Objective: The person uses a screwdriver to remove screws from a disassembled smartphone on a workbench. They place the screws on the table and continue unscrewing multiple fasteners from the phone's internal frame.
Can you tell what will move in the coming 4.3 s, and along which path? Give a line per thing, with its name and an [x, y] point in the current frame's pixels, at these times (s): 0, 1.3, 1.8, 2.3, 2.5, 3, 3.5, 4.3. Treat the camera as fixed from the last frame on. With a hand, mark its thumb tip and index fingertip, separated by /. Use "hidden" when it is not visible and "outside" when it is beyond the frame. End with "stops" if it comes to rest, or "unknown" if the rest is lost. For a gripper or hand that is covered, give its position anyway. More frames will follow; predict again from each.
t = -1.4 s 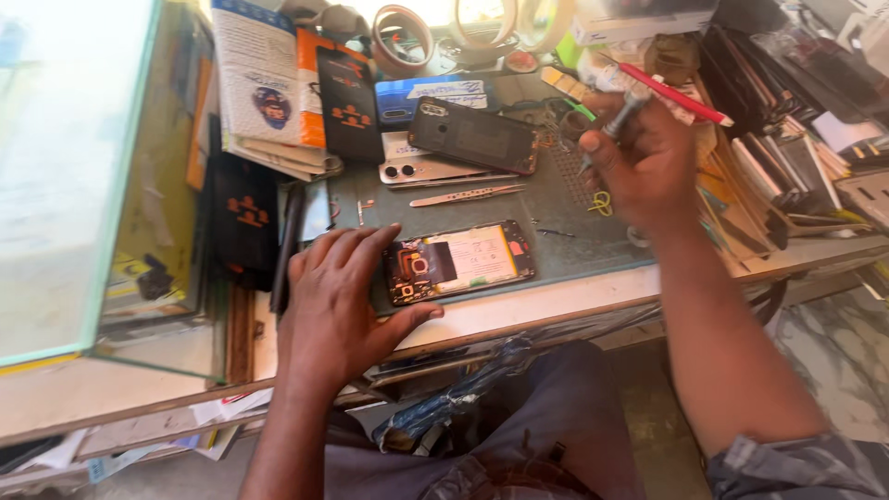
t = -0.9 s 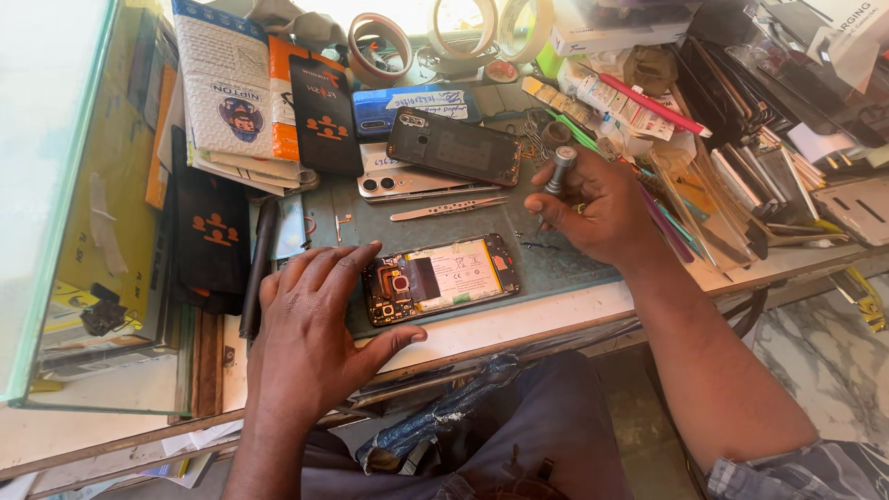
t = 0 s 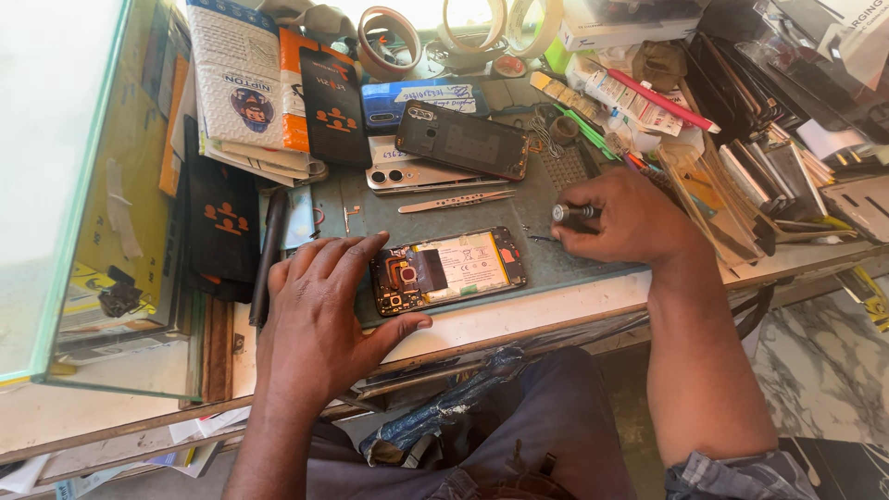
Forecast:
silver precision screwdriver: [574, 214] [580, 198] [568, 227] [652, 239] [622, 236] [630, 236] [622, 247] [586, 223]
right hand: [558, 236]/[563, 222] [569, 215]/[562, 199] [544, 245]/[542, 235] [624, 262]/[612, 255] [602, 256]/[594, 240] [624, 252]/[617, 231] [609, 269]/[605, 250] [571, 243]/[560, 227]

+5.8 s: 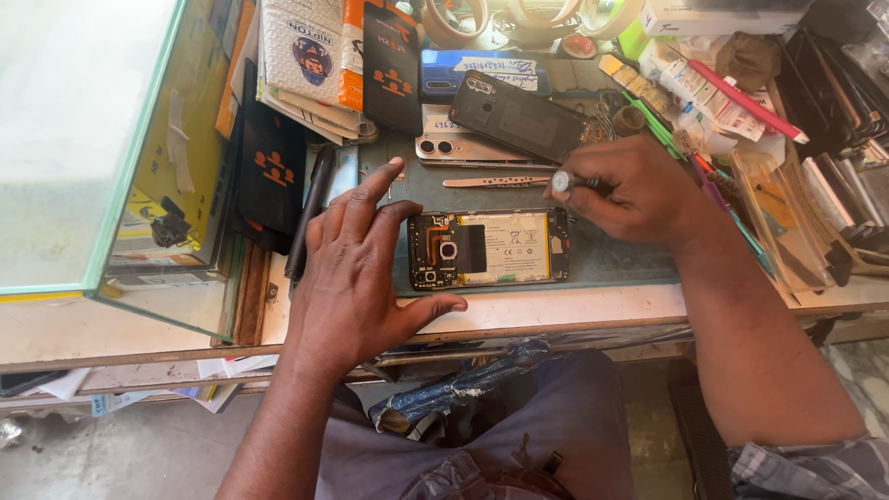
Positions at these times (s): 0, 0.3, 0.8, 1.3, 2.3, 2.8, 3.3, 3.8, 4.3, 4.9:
silver precision screwdriver: [575, 183] [569, 200] [565, 203] [564, 201] [640, 119] [618, 140] [633, 134] [652, 127] [652, 127] hidden
black phone back cover: [517, 118] [517, 118] [517, 118] [517, 118] hidden hidden [523, 136] [538, 115] [544, 115] [540, 133]
left hand: [462, 308]/[411, 208] [453, 292]/[411, 209] [425, 262]/[412, 211] [425, 263]/[412, 211] [451, 287]/[408, 213] [451, 283]/[417, 196] [502, 163]/[474, 86] [500, 109]/[465, 83] [481, 84]/[478, 76] [503, 76]/[499, 69]
right hand: [561, 197]/[559, 191] [555, 214]/[555, 202] [552, 216]/[558, 204] [547, 223]/[559, 203] [621, 138]/[642, 122] [601, 154]/[610, 138] [584, 191]/[599, 169] [622, 204]/[627, 192] [591, 68]/[597, 55] [544, 91]/[548, 75]

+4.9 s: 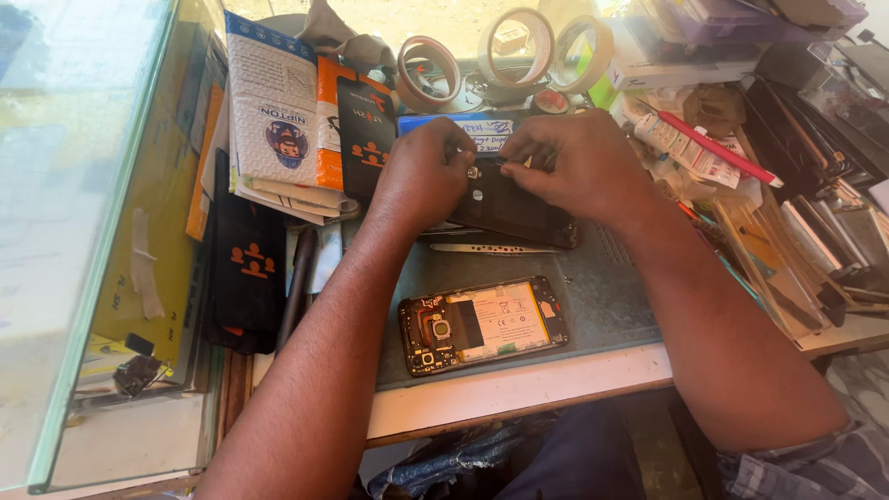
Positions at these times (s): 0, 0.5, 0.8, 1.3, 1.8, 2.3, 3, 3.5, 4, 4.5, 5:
black phone back cover: [511, 204] [507, 203] [502, 204] [497, 201] [495, 202] [499, 196] [506, 204] [505, 211] [507, 210] [505, 211] [492, 205]
left hand: [468, 155]/[465, 148] [470, 148]/[464, 147] [475, 154]/[470, 149] [478, 157]/[473, 152] [482, 163]/[469, 151] [477, 153]/[462, 149] [469, 155]/[457, 148] [483, 169]/[457, 156] [488, 167]/[458, 155] [486, 168]/[451, 149] [477, 163]/[446, 123]
right hand: [510, 171]/[513, 155] [504, 177]/[525, 164] [501, 172]/[526, 158] [498, 164]/[510, 151] [498, 164]/[509, 151] [505, 162]/[499, 142] [515, 172]/[508, 157] [510, 175]/[506, 165] [508, 173]/[516, 165] [510, 167]/[501, 164] [506, 186]/[493, 162]

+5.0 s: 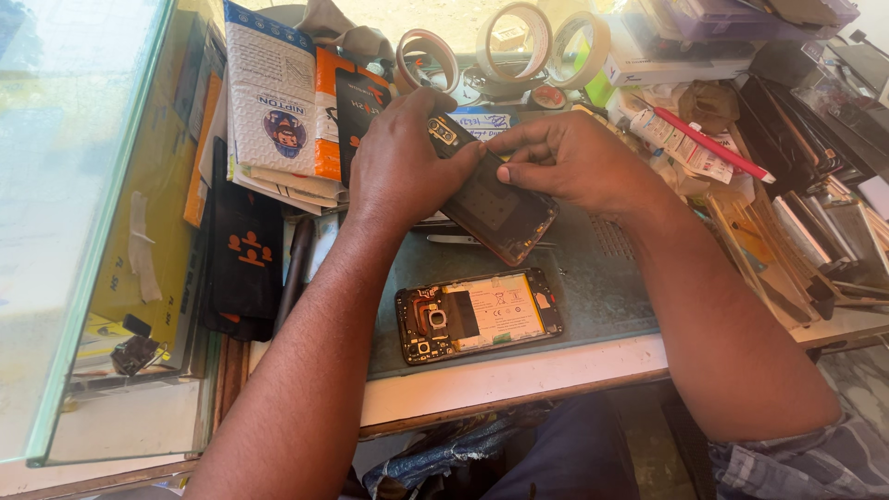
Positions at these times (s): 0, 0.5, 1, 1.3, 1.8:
black phone back cover: [489, 196] [488, 200] [499, 232] [496, 295] [499, 292]
left hand: [475, 152]/[443, 110] [472, 156]/[442, 122] [488, 188]/[440, 184] [449, 141]/[406, 142] [442, 148]/[417, 143]
right hand: [504, 176]/[490, 152] [499, 175]/[488, 160] [503, 200]/[495, 192] [485, 258]/[477, 252] [525, 177]/[516, 171]

